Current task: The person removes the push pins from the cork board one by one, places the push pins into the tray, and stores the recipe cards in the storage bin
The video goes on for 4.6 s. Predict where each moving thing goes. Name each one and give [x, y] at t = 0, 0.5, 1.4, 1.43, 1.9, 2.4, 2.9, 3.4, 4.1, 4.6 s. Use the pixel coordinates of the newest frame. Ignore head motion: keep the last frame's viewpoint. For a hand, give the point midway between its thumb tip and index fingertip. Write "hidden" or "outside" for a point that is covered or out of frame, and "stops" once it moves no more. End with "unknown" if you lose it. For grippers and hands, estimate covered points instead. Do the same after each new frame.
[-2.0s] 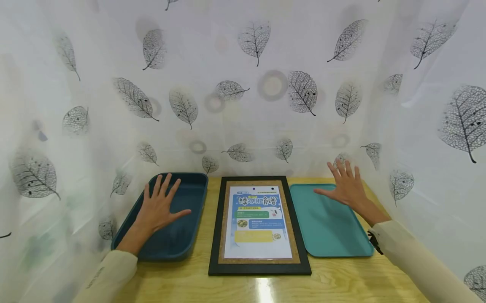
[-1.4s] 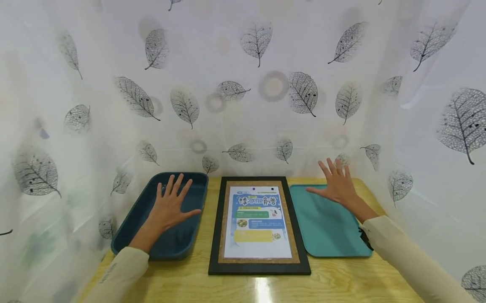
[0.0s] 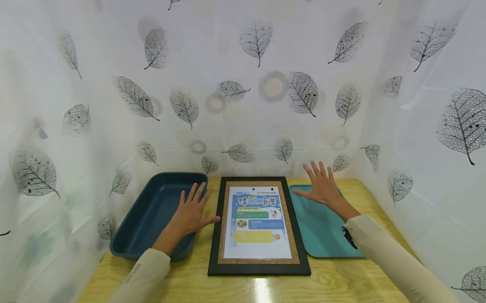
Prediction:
left hand: [214, 204] [219, 206] [223, 209] [224, 209] [228, 210] [232, 213] [236, 215] stops
right hand: [300, 179] [296, 178] [287, 179] [286, 179] unknown

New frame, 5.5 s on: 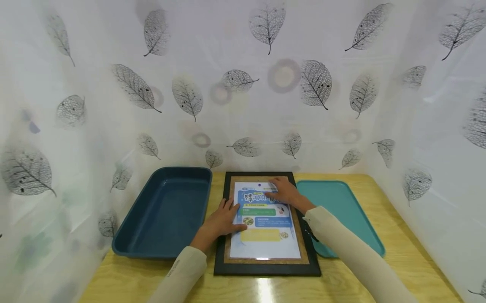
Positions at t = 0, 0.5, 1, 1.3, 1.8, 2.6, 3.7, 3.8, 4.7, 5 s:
dark blue push pin: [260, 185] [260, 185] [260, 185] [260, 185] [260, 185] [260, 186] [260, 185] [261, 186] [274, 180] [282, 179]
right hand: [267, 187] [264, 186] [261, 186] [260, 186] [259, 185] [259, 185] [260, 186] [261, 185] [274, 181] [282, 180]

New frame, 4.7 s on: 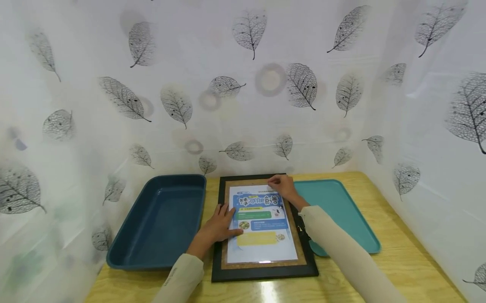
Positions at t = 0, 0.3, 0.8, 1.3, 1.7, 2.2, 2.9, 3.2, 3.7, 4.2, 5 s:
dark blue push pin: [268, 183] [275, 181] [285, 181] [291, 184] [293, 186] [294, 187] [296, 188] hidden hidden hidden hidden
right hand: [268, 183] [276, 181] [286, 181] [292, 184] [294, 188] [295, 189] [296, 188] [295, 186] [289, 186] [283, 186] [276, 189]

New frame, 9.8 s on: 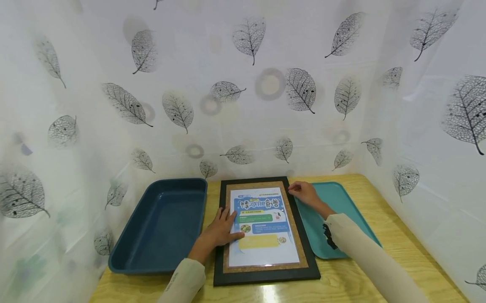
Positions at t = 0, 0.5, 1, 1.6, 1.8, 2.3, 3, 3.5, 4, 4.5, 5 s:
black push pin: [289, 190] [294, 193] [297, 197] [298, 199] [298, 199] [298, 199] hidden hidden hidden hidden hidden
right hand: [289, 190] [295, 193] [298, 197] [299, 200] [299, 200] [299, 200] [295, 201] [292, 202] [285, 203] [281, 204] [279, 205]

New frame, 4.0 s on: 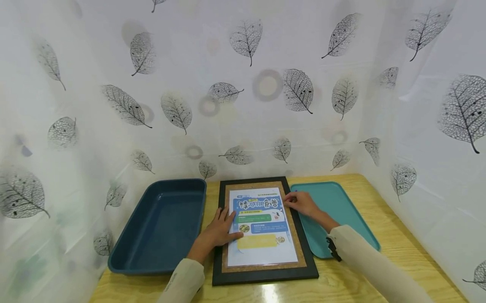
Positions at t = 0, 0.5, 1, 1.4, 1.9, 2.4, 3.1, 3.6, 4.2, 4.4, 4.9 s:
right hand: [284, 203] [280, 204] [278, 205] [278, 206] [279, 207] [280, 209] stops

